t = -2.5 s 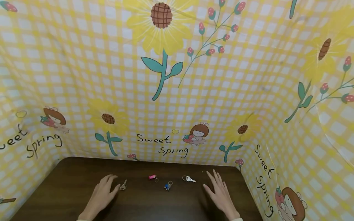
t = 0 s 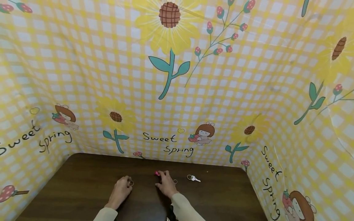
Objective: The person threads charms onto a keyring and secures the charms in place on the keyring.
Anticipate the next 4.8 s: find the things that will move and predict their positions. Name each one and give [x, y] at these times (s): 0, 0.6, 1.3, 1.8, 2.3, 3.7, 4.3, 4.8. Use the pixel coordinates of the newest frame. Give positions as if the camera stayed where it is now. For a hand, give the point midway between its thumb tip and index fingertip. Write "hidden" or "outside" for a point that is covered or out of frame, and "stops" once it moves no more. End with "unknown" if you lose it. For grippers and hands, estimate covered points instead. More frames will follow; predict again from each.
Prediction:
dull metal key with ring: [131, 184] [131, 183] [132, 181] [136, 181] [142, 178] [153, 174] [156, 173] [156, 171]
pink charm with ring: [157, 174] [159, 176] [158, 179] [156, 177] [158, 177] [162, 173] stops
left hand: [126, 182] [128, 183] [129, 179] [132, 177] [138, 174] [149, 169] stops
right hand: [151, 176] [155, 176] [152, 170] [150, 173] [151, 172] [154, 165] stops

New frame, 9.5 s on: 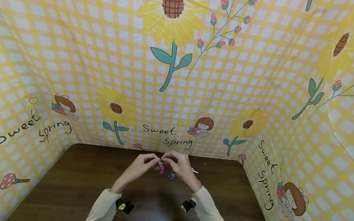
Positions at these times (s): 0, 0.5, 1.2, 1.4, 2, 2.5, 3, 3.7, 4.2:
dull metal key with ring: [160, 163] [163, 161] [163, 162] [163, 162] [164, 162] [163, 162] [165, 162] [167, 165] [175, 169]
pink charm with ring: [162, 169] [165, 168] [159, 170] [159, 169] [159, 167] [160, 169] [165, 168] [166, 168] [178, 168]
right hand: [157, 158] [160, 157] [159, 156] [160, 156] [161, 155] [160, 157] [161, 157] [163, 156] [171, 161]

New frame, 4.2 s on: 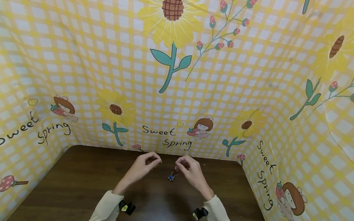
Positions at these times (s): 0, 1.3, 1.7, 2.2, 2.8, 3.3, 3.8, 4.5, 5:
dull metal key with ring: [175, 170] [197, 195] [199, 191] stops
pink charm with ring: [178, 169] [200, 196] stops
shiny silver key with ring: [195, 171] [195, 171] [195, 171] [195, 171] [195, 171] [191, 168] [188, 170] stops
left hand: [156, 160] [152, 163] [151, 164] [154, 163] [160, 167] [165, 168] [168, 174] stops
right hand: [171, 162] [200, 190] [205, 190] [200, 178] [187, 168] [182, 165] [179, 169] stops

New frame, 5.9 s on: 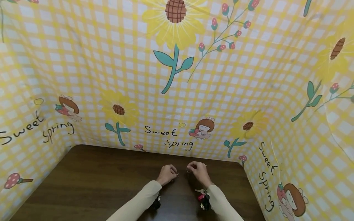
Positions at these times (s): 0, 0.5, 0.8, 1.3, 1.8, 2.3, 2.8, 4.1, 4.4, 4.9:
blue charm with ring: [175, 177] [173, 176] [174, 173] [176, 168] [175, 165] stops
shiny silver key with ring: [189, 171] [185, 169] [183, 168] [182, 165] [183, 160] [183, 160] [181, 160] [178, 163] stops
left hand: [171, 173] [171, 170] [172, 167] [173, 160] [171, 158] stops
right hand: [182, 166] [179, 164] [178, 162] [178, 158] [178, 154] [178, 154] [178, 155] [175, 160] [174, 158] [172, 155]

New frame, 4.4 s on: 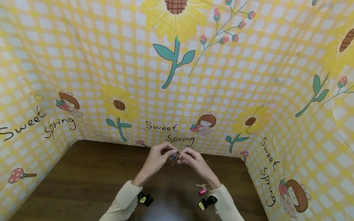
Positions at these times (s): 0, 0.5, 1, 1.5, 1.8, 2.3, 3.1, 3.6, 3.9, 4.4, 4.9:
blue charm with ring: [174, 158] [175, 159] [174, 163] [174, 164] [175, 165] [175, 166] [177, 166] [178, 166] [176, 164] stops
shiny silver key with ring: [176, 160] [178, 158] [181, 160] [180, 160] [182, 160] [182, 162] [185, 162] [186, 160] [185, 161] stops
left hand: [172, 150] [171, 151] [171, 152] [173, 154] [174, 154] [174, 156] [176, 157] [177, 156] [176, 155] stops
right hand: [175, 154] [173, 151] [177, 153] [176, 155] [178, 155] [179, 159] [182, 157] stops

